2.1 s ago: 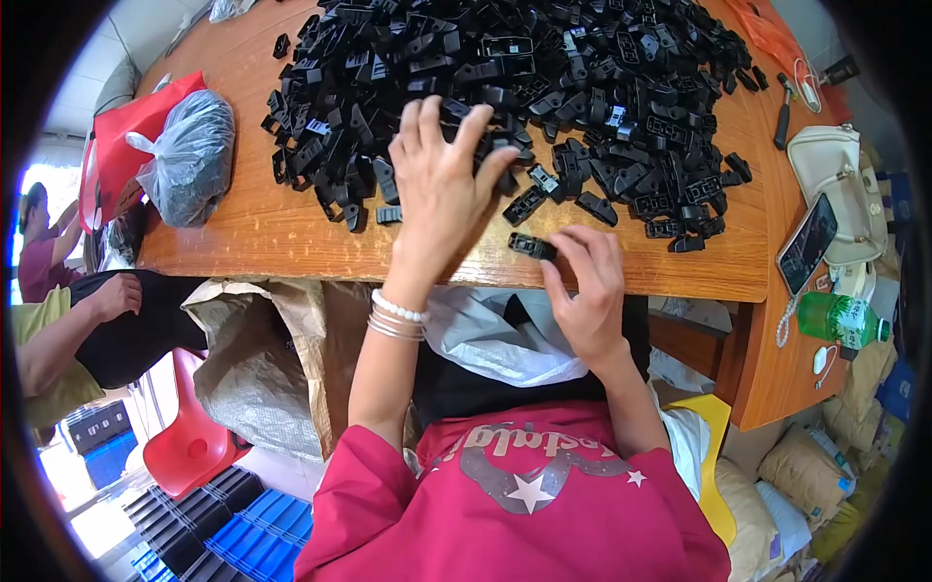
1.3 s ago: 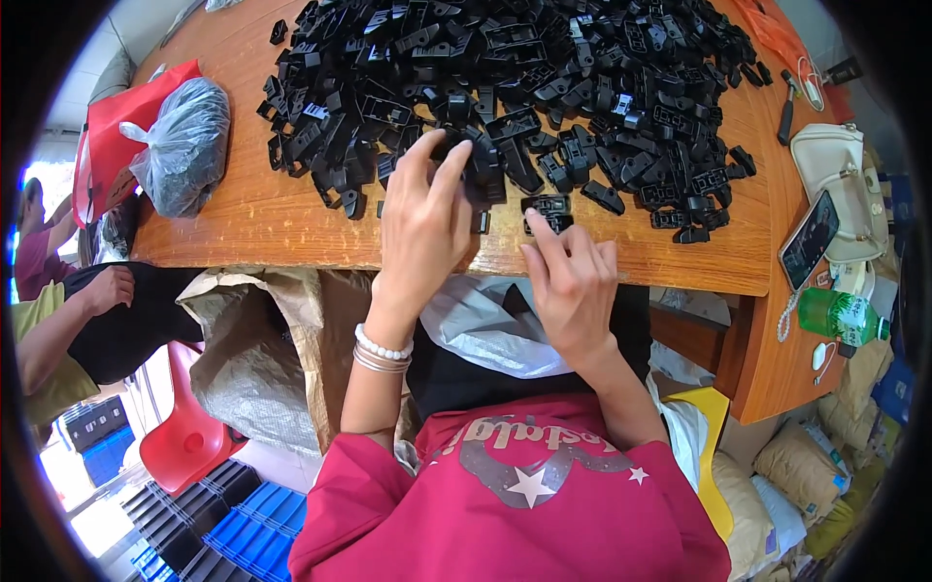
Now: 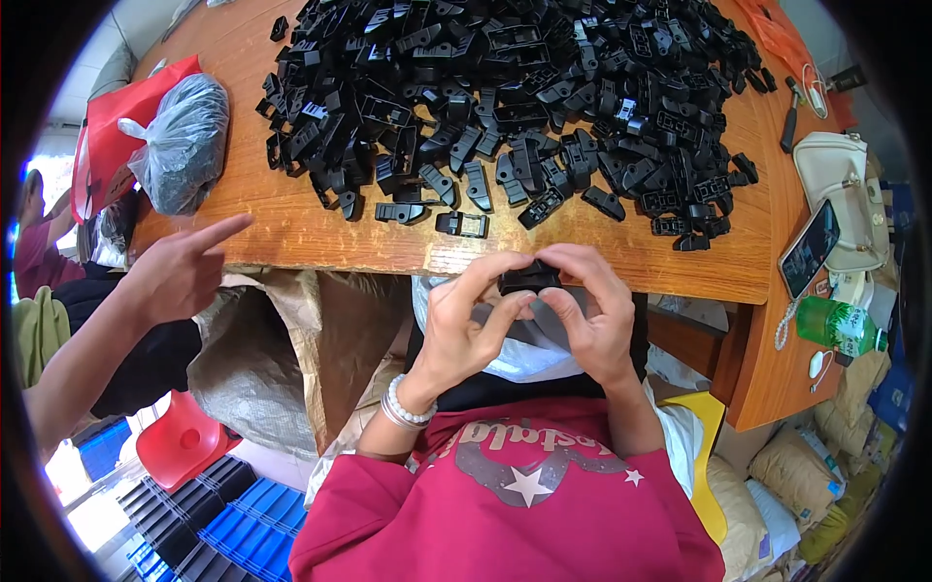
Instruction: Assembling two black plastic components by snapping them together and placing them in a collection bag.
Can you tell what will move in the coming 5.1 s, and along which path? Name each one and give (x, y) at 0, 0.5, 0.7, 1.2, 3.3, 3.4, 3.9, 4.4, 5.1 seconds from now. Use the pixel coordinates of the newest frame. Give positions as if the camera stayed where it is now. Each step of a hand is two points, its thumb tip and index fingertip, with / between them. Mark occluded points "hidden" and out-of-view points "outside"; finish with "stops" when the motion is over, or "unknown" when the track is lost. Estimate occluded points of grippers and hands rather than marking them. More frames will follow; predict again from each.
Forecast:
black plastic housing: (462, 224) (460, 222) (463, 235) (516, 275) hidden hidden hidden hidden hidden
black plastic insert: (604, 204) (599, 198) (593, 214) (554, 277) hidden hidden hidden hidden hidden
black plastic housing: hidden hidden hidden hidden (485, 259) (485, 263) (509, 280) hidden hidden
black plastic insert: hidden hidden hidden hidden (507, 254) (505, 258) (530, 275) hidden hidden
black plastic housing: hidden hidden hidden hidden (487, 219) (487, 219) (487, 219) (501, 218) (546, 263)
left hand: (527, 296)/(526, 259) (462, 243)/(459, 226) (468, 251)/(464, 234) (523, 301)/(519, 257) (502, 277)/(496, 240) (501, 274)/(494, 243) (519, 297)/(522, 251) (491, 239)/(491, 221) (561, 285)/(557, 250)
right hand: (544, 292)/(546, 257) (602, 226)/(609, 205) (594, 219)/(603, 196) (553, 291)/(556, 262) (522, 270)/(519, 245) (524, 274)/(519, 252) (535, 289)/(532, 254) (661, 216)/(668, 186) (611, 259)/(620, 235)

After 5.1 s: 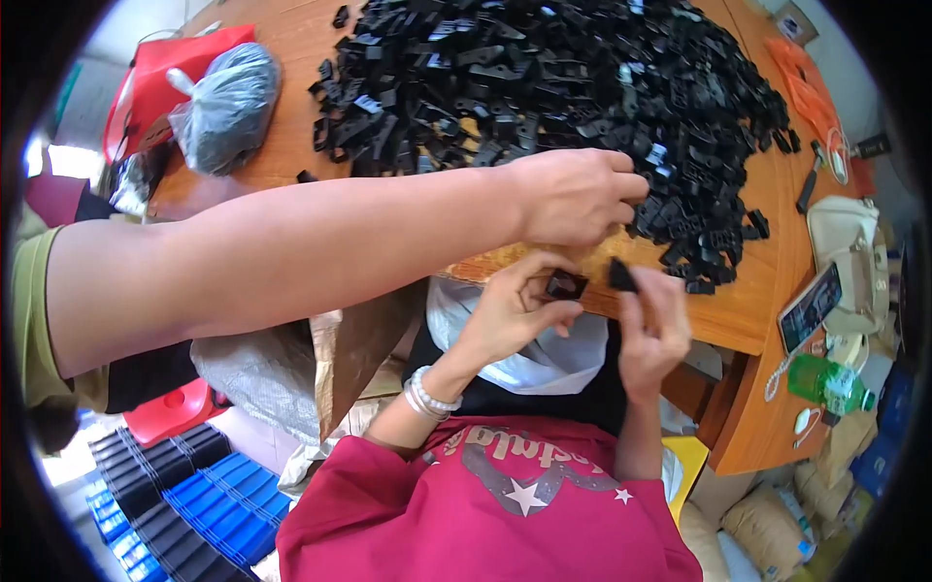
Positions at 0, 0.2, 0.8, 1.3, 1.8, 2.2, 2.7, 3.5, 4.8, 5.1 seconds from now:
black plastic housing: (565, 285) (560, 287) (556, 312) hidden hidden hidden hidden hidden hidden hidden
black plastic insert: (622, 275) (581, 286) (572, 312) hidden hidden hidden hidden hidden hidden hidden
black plastic housing: (495, 215) (495, 215) (495, 215) (500, 214) (575, 314) (581, 320) (574, 319) hidden hidden hidden
black plastic insert: hidden hidden (686, 276) (694, 290) (597, 327) (591, 322) (582, 315) hidden hidden hidden
black plastic insert: hidden hidden hidden (684, 273) (684, 273) (684, 273) (684, 273) (663, 281) (580, 302) (576, 304)
black plastic housing: hidden hidden hidden hidden hidden hidden hidden (497, 185) (557, 298) (549, 309)
left hand: (575, 308)/(576, 275) (567, 311)/(572, 282) (559, 327)/(570, 287) (466, 220)/(473, 202) (559, 333)/(569, 298) (563, 341)/(571, 303) (558, 337)/(572, 294) (520, 180)/(498, 171) (559, 325)/(564, 285) (552, 323)/(559, 288)
right hand: (625, 292)/(637, 270) (589, 308)/(599, 286) (571, 326)/(575, 299) (693, 303)/(707, 284) (599, 336)/(609, 310) (591, 329)/(598, 307) (568, 330)/(586, 302) (657, 294)/(675, 267) (583, 320)/(588, 299) (570, 313)/(583, 282)

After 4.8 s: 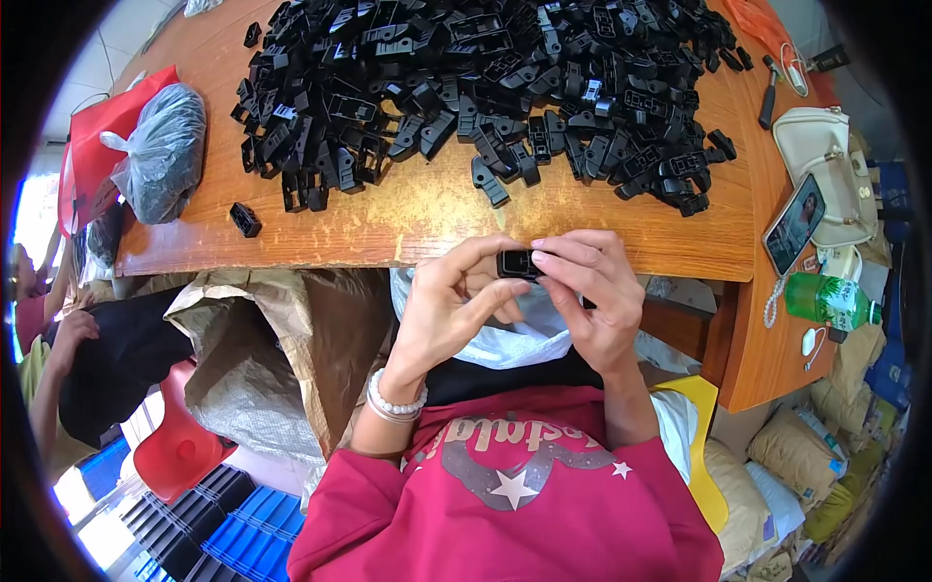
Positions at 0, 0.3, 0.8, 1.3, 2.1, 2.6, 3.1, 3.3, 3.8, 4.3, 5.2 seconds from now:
black plastic housing: hidden hidden hidden hidden (481, 248) (475, 261) (506, 282) hidden hidden hidden hidden
black plastic insert: hidden hidden hidden hidden (561, 176) (498, 258) (521, 282) hidden hidden hidden hidden
black plastic insert: hidden hidden hidden hidden hidden (564, 177) (564, 177) (561, 175) (533, 220) (530, 249) hidden
black plastic housing: hidden hidden hidden hidden hidden (491, 152) (491, 152) (486, 148) (496, 249) (504, 260) hidden
black plastic housing: hidden hidden hidden hidden hidden hidden hidden hidden (492, 159) (492, 159) (479, 207)
left hand: (520, 291)/(517, 249) (512, 292)/(509, 253) (304, 202)/(293, 198) (514, 198)/(472, 163) (496, 263)/(479, 237) (489, 281)/(485, 246) (503, 254)/(499, 213) (485, 181)/(488, 152) (511, 256)/(490, 214) (515, 274)/(510, 236) (485, 220)/(471, 191)
right hand: (543, 281)/(541, 258) (529, 277)/(534, 241) (555, 273)/(551, 259) (606, 170)/(609, 140) (567, 213)/(568, 186) (515, 271)/(516, 244) (533, 281)/(530, 254) (567, 212)/(569, 190) (551, 243)/(552, 224) (531, 265)/(535, 235) (612, 187)/(621, 161)

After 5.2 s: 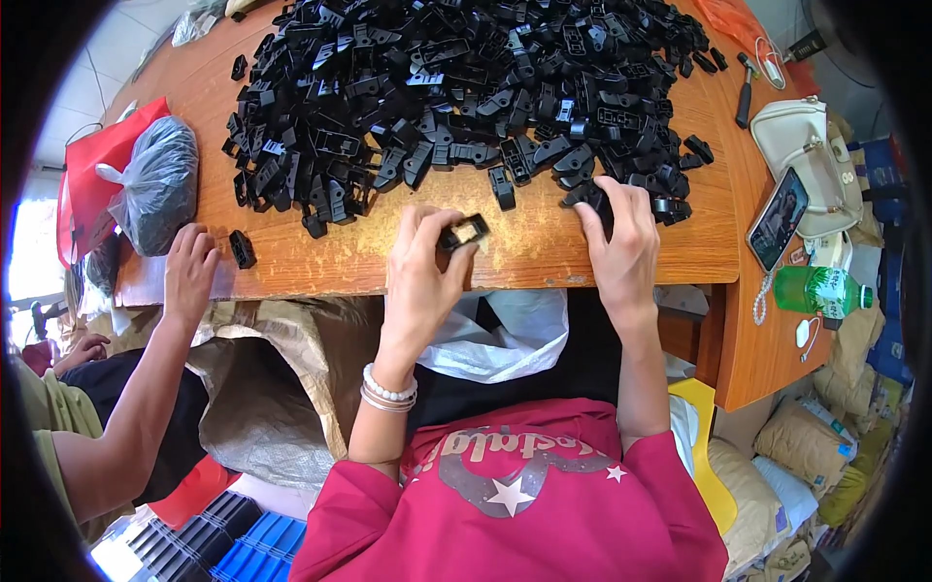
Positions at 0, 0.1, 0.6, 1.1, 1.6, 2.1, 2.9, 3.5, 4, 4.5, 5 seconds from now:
black plastic housing: (463, 233) (470, 243) (485, 262) (469, 270) (475, 278) (514, 282) hidden hidden hidden hidden hidden
black plastic insert: hidden hidden (507, 263) (538, 234) (497, 279) (534, 276) hidden hidden hidden hidden hidden
black plastic insert: hidden hidden (596, 214) (596, 214) (596, 214) (596, 214) (579, 225) (524, 283) (514, 282) hidden hidden
black plastic housing: hidden hidden hidden hidden hidden hidden (476, 234) (496, 286) (491, 291) hidden hidden
black plastic housing: hidden hidden hidden hidden hidden hidden (437, 170) (437, 170) (437, 170) (441, 165) (457, 247)
black plastic insert: (501, 188) (501, 188) (501, 188) (501, 188) (501, 188) (501, 188) (501, 188) (501, 188) (501, 188) (506, 201) (469, 243)
left hand: (470, 245)/(455, 217) (481, 258)/(469, 229) (500, 281)/(493, 248) (477, 285)/(465, 257) (489, 294)/(488, 263) (515, 299)/(523, 259) (475, 233)/(477, 228) (509, 307)/(511, 267) (498, 308)/(502, 264) (442, 187)/(427, 176) (467, 247)/(475, 244)
right hand: (592, 204)/(599, 177) (597, 204)/(600, 176) (526, 283)/(512, 252) (530, 253)/(529, 222) (512, 294)/(504, 273) (530, 293)/(535, 258) (584, 245)/(585, 210) (538, 285)/(533, 265) (520, 299)/(521, 275) (516, 229)/(527, 214) (491, 260)/(488, 244)

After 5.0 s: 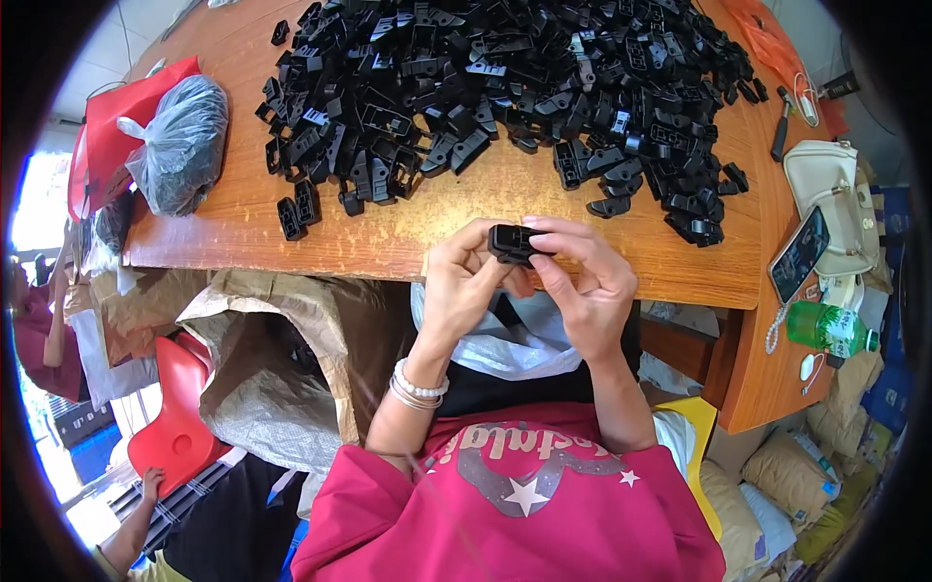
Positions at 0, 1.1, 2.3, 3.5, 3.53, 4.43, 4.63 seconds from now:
black plastic housing: (469, 151) (511, 188) (529, 273) hidden hidden hidden hidden
black plastic insert: (609, 207) (605, 214) (551, 269) hidden hidden hidden hidden
black plastic housing: hidden hidden (455, 174) (510, 251) (511, 251) (517, 271) (511, 272)
black plastic insert: hidden hidden (621, 189) (558, 229) (558, 228) (537, 272) (532, 272)
left hand: (511, 244)/(519, 242) (490, 190)/(486, 179) (534, 286)/(532, 251) (508, 269)/(497, 238) (509, 268)/(497, 238) (513, 289)/(518, 253) (517, 291)/(517, 250)
right hand: (536, 261)/(536, 244) (615, 227)/(621, 207) (552, 288)/(554, 262) (578, 239)/(575, 212) (577, 239)/(574, 213) (546, 273)/(551, 255) (538, 279)/(544, 254)

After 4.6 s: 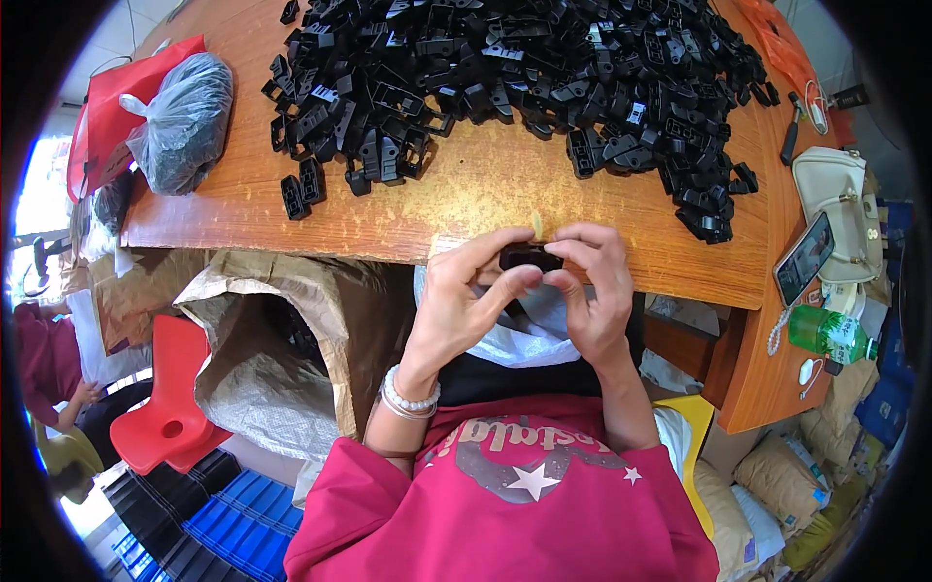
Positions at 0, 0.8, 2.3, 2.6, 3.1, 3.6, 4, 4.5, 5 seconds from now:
black plastic housing: hidden hidden hidden hidden hidden hidden (520, 206) (549, 229) (574, 271)
black plastic insert: hidden hidden hidden (745, 176) (745, 176) (745, 176) (745, 176) (742, 173) (685, 222)
left hand: (524, 279)/(525, 237) (324, 195)/(302, 176) (401, 98)/(363, 89) (378, 99)/(339, 90) (407, 104)/(362, 93) (442, 165)/(418, 139) (537, 219)/(513, 188) (563, 231)/(535, 204) (577, 295)/(578, 250)
right hand: (547, 267)/(554, 241) (551, 278)/(552, 257) (598, 334)/(608, 335) (656, 391)/(655, 390) (722, 416)/(720, 412) (702, 271)/(714, 255) (653, 184)/(681, 164) (743, 178)/(749, 167) (694, 226)/(688, 196)

